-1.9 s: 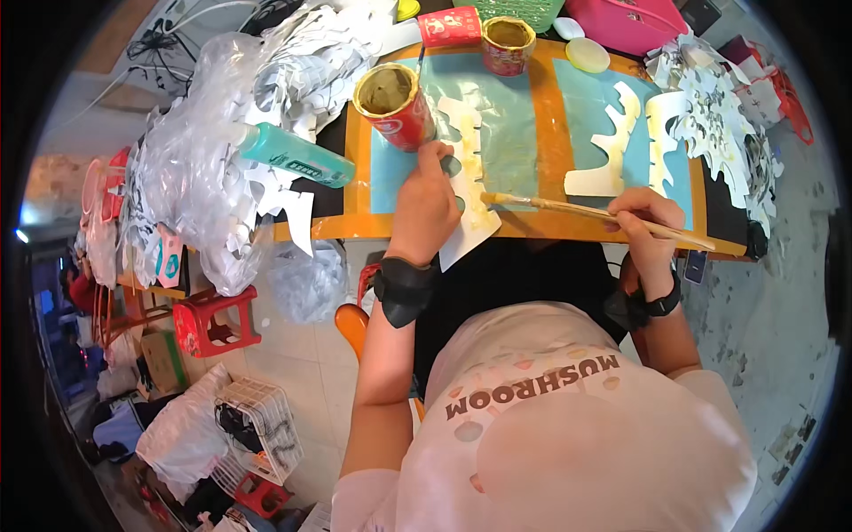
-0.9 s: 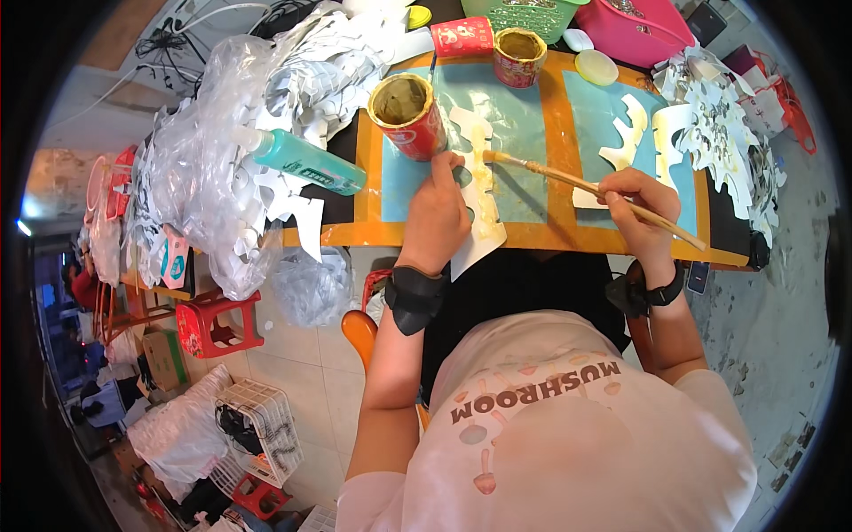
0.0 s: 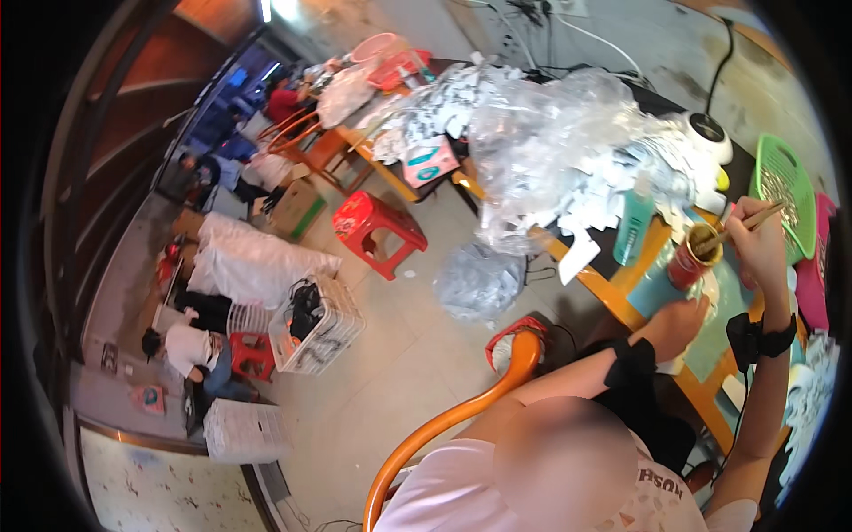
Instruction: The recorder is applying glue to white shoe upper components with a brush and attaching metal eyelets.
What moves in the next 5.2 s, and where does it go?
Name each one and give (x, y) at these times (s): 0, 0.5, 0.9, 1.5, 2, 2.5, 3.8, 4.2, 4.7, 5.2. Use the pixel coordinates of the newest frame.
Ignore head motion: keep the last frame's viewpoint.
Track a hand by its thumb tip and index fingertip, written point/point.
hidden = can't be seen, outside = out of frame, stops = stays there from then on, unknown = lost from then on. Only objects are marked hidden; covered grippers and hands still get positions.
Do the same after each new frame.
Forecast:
wooden glue brush: (745, 223) (759, 245) (791, 263) (823, 283) (773, 356) (754, 357) (762, 352) stops
left hand: (681, 329)/(699, 302) (685, 323)/(697, 306) (684, 323)/(697, 306) (682, 323)/(698, 299) (666, 312)/(688, 294) (678, 306)/(696, 294) stops
right hand: (731, 220)/(736, 234) (796, 235)/(793, 247) unknown

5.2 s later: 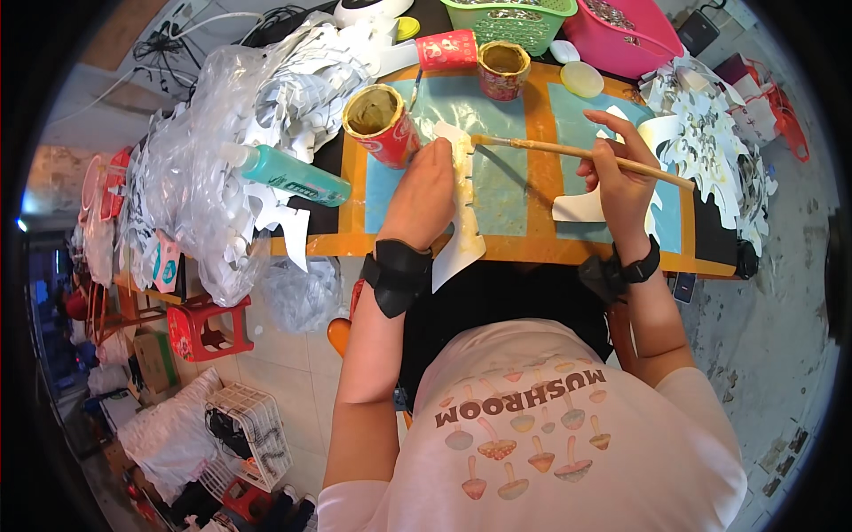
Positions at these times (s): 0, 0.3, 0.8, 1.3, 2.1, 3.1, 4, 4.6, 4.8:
wooden glue brush: (586, 153) (585, 152) (583, 161) (586, 173) (533, 232) (523, 244) (560, 233) (564, 242) (564, 223)
right hand: (596, 141)/(586, 113) (595, 141)/(583, 114) (598, 149)/(583, 121) (599, 163)/(583, 130) (543, 249)/(533, 228) (535, 269)/(525, 254) (564, 243)/(558, 232) (572, 253)/(565, 241) (569, 230)/(563, 219)

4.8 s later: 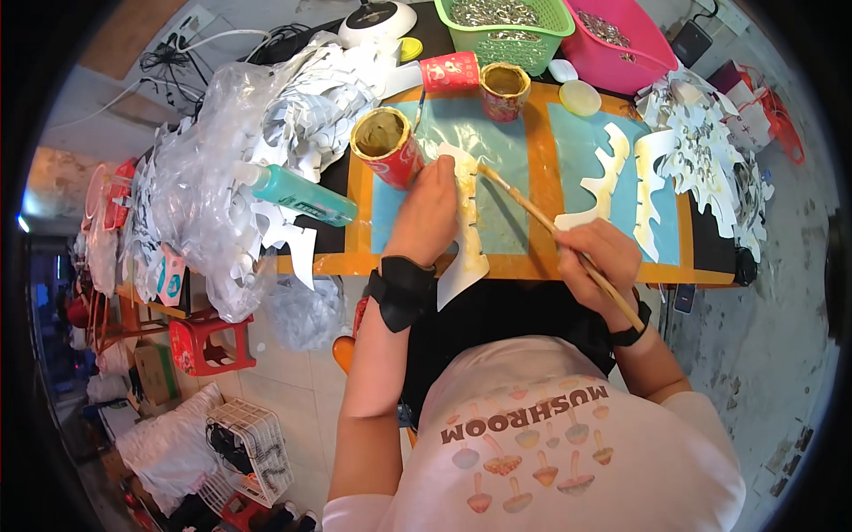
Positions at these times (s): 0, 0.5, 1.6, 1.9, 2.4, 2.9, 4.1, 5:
wooden glue brush: (564, 241) (592, 206) (582, 257) (616, 227) (700, 221) (710, 224) (390, 73) (389, 80)
white notched shoe upper piece: (467, 223) (467, 223) (462, 213) (465, 210) (590, 106) (568, 144) (534, 170) (534, 170)
white notched shoe upper piece: hidden hidden hidden hidden hidden hidden (248, 285) (443, 211)
left hand: (442, 195)/(449, 178) (447, 193)/(458, 161) (452, 290)/(455, 283) (442, 276)/(446, 270) (558, 61)/(555, 51) (527, 174)/(536, 171) (231, 314)/(232, 300) (432, 284)/(446, 263)
right hand: (569, 247)/(564, 237) (603, 230)/(602, 214) (602, 262)/(600, 258) (641, 242)/(636, 228) (722, 252)/(708, 231) (731, 255)/(719, 233) (368, 97)/(395, 93) (365, 105)/(390, 103)

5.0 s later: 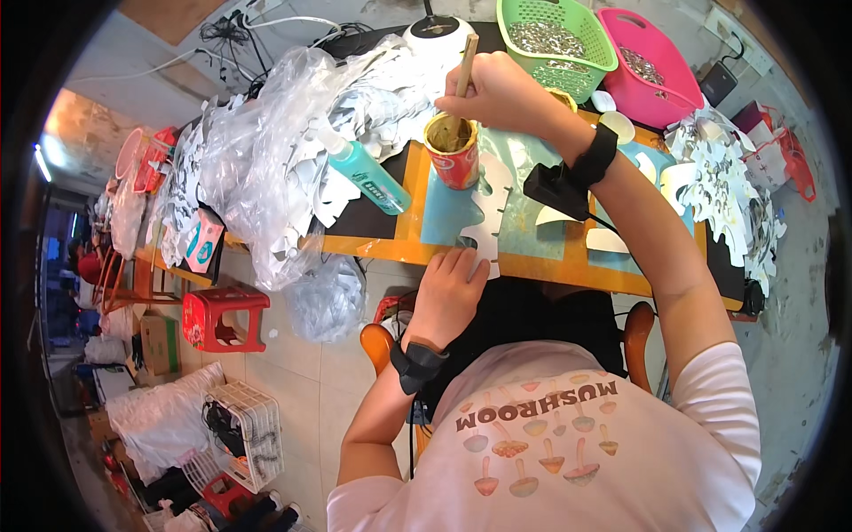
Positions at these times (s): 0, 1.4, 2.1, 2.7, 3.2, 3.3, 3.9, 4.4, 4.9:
wooden glue brush: (462, 88) (595, 148) (579, 232) (578, 252) (584, 249) (590, 250) (528, 92) (474, 93) (501, 89)
left hand: (471, 279)/(487, 261) (477, 264)/(475, 248) (475, 261)/(473, 249) (475, 262)/(474, 249) (473, 262)/(472, 250) (473, 262)/(472, 251) (464, 214)/(428, 187) (482, 165)/(440, 132) (467, 171)/(441, 132)
right hand: (439, 106)/(460, 108) (659, 157)/(650, 148) (597, 245)/(596, 239) (596, 256)/(596, 252) (600, 242)/(603, 250) (607, 239)/(608, 249) (506, 89)/(529, 103) (456, 110)/(477, 107) (470, 109)/(494, 107)

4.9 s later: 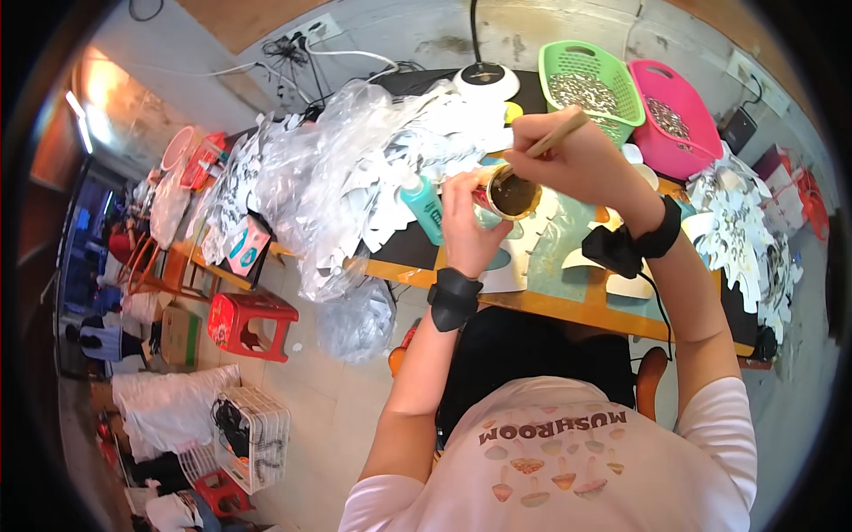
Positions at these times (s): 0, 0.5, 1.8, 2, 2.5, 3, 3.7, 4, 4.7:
wooden glue brush: (539, 148) (592, 156) (593, 175) (619, 196) (639, 94) (614, 258) (611, 265) (613, 256) (619, 237)
tall red glue can: (506, 192) (495, 188) stops
left hand: (505, 215)/(486, 179) (500, 209)/(473, 182) (502, 215)/(458, 180) (498, 215)/(462, 181) (496, 245)/(471, 210) (492, 288)/(497, 274) stops
right hand: (512, 163)/(532, 163) (564, 153)/(581, 166) (623, 169)/(616, 170) (648, 188)/(644, 190) (680, 133)/(664, 121) (635, 262)/(638, 256) (621, 275)/(623, 270) (620, 265)/(622, 260) (618, 242)/(622, 239)

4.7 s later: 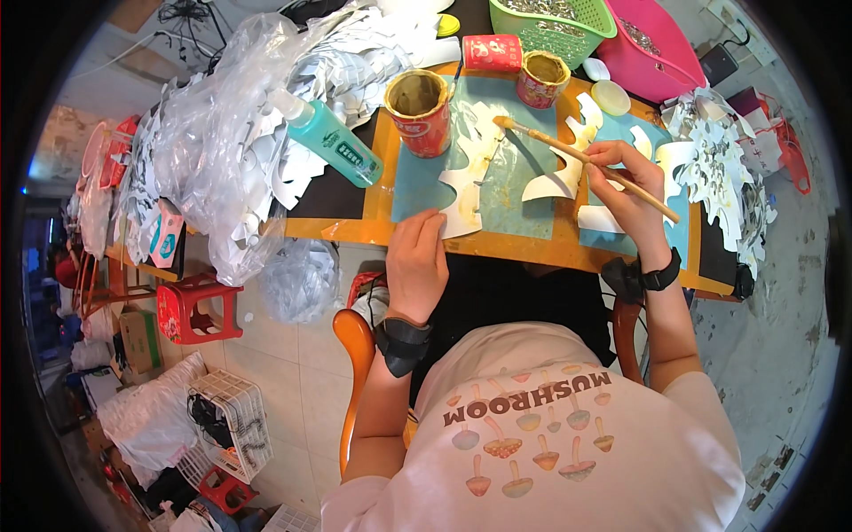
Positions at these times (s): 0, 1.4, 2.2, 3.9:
wooden glue brush: (592, 162) (568, 189) (587, 184) (595, 180)
right hand: (592, 169)/(596, 165) (574, 202)/(580, 199) (591, 185)/(595, 186) (594, 177)/(600, 180)

